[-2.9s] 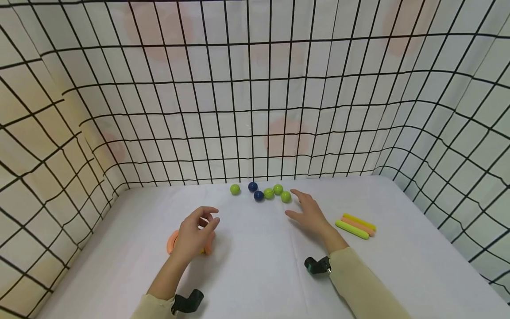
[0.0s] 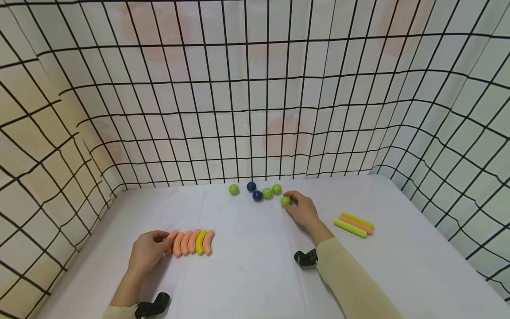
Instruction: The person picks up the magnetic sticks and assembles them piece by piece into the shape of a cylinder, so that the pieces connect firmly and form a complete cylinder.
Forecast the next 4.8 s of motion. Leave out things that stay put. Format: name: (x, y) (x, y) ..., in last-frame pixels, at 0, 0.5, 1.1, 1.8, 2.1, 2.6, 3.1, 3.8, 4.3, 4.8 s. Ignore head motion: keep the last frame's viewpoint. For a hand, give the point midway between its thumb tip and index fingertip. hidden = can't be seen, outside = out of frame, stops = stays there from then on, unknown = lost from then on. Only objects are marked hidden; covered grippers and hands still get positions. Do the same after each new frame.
green magnetic ball: (285, 201) (286, 202) (288, 202) (283, 204) (282, 206) (282, 209) (280, 213) (276, 215) stops
curved pink magnetic stick: (170, 241) (169, 237) (168, 226) (203, 210) (219, 208) (241, 210) (251, 216) (258, 219) stops
left hand: (176, 237) (176, 231) (174, 223) (207, 202) (222, 200) (244, 203) (253, 210) (257, 215) stops
right hand: (288, 199) (289, 200) (289, 200) (286, 202) (285, 203) (285, 206) (281, 210) (279, 213) stops

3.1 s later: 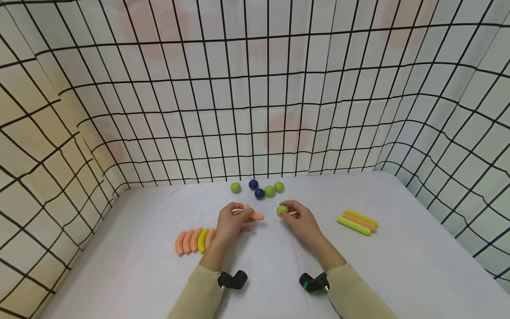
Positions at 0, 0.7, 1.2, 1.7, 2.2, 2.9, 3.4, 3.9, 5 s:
curved pink magnetic stick: (253, 214) (260, 218) (261, 218) (261, 218) (261, 218) (267, 217) (271, 214) (281, 208) (291, 208)
left hand: (255, 209) (260, 213) (260, 213) (262, 214) (261, 215) (269, 215) (270, 214) (264, 209) (246, 200)
right hand: (283, 208) (281, 211) (279, 212) (279, 213) (280, 214) (274, 220) (276, 218) (283, 212) (293, 201)

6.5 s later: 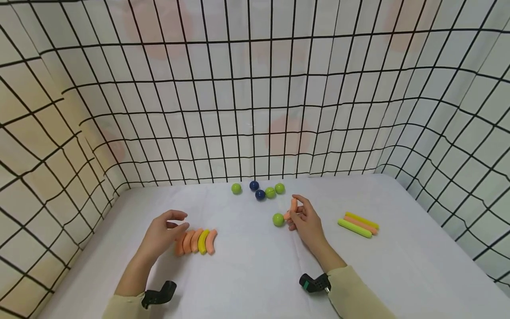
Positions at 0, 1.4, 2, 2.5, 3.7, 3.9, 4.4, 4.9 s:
curved pink magnetic stick: (179, 245) (179, 242) (178, 241) (177, 239) (177, 229) (183, 225) (202, 222) (224, 222)
left hand: (192, 221) (186, 235) (188, 233) (185, 231) (182, 218) (186, 215) (205, 214) (225, 216)

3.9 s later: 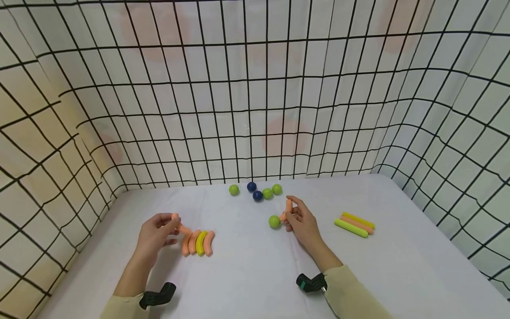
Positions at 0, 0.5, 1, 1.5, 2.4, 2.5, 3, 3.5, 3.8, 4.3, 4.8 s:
curved pink magnetic stick: (180, 226) (200, 223) (221, 223) (235, 221) (250, 220) (251, 220) (253, 223) (255, 225) (257, 225) (261, 226) (263, 226)
left hand: (183, 216) (202, 216) (222, 217) (235, 214) (250, 214) (251, 214) (253, 217) (254, 217) (255, 218) (258, 220) (260, 222)

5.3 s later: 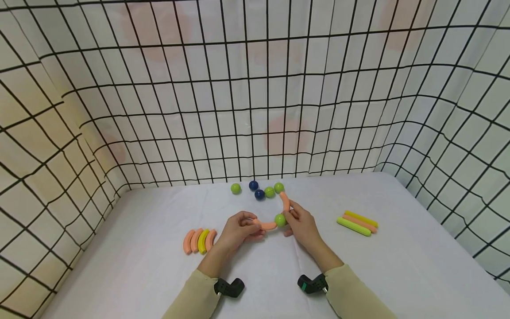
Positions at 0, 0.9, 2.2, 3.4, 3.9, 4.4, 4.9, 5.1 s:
curved pink magnetic stick: (286, 203) (285, 203) (282, 206) (278, 210) (278, 209) (272, 211) (270, 213) (267, 216)
curved pink magnetic stick: (266, 226) (268, 229) (271, 234) (271, 234) (272, 233) (277, 237) stops
right hand: (288, 204) (285, 208) (285, 212) (282, 212) (284, 212) (284, 215) (284, 217) (282, 220)

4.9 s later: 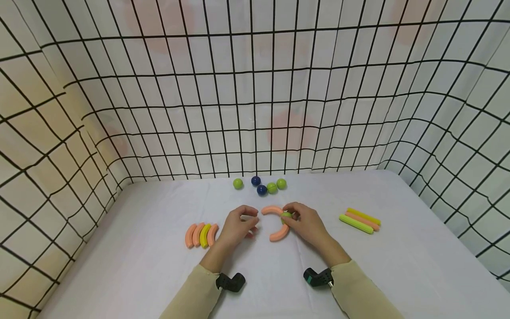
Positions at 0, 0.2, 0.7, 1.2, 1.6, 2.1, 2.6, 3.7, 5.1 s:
left hand: (262, 215) (262, 214) (262, 217) (263, 219) (263, 219) (263, 217) (262, 216) (261, 199) (267, 189)

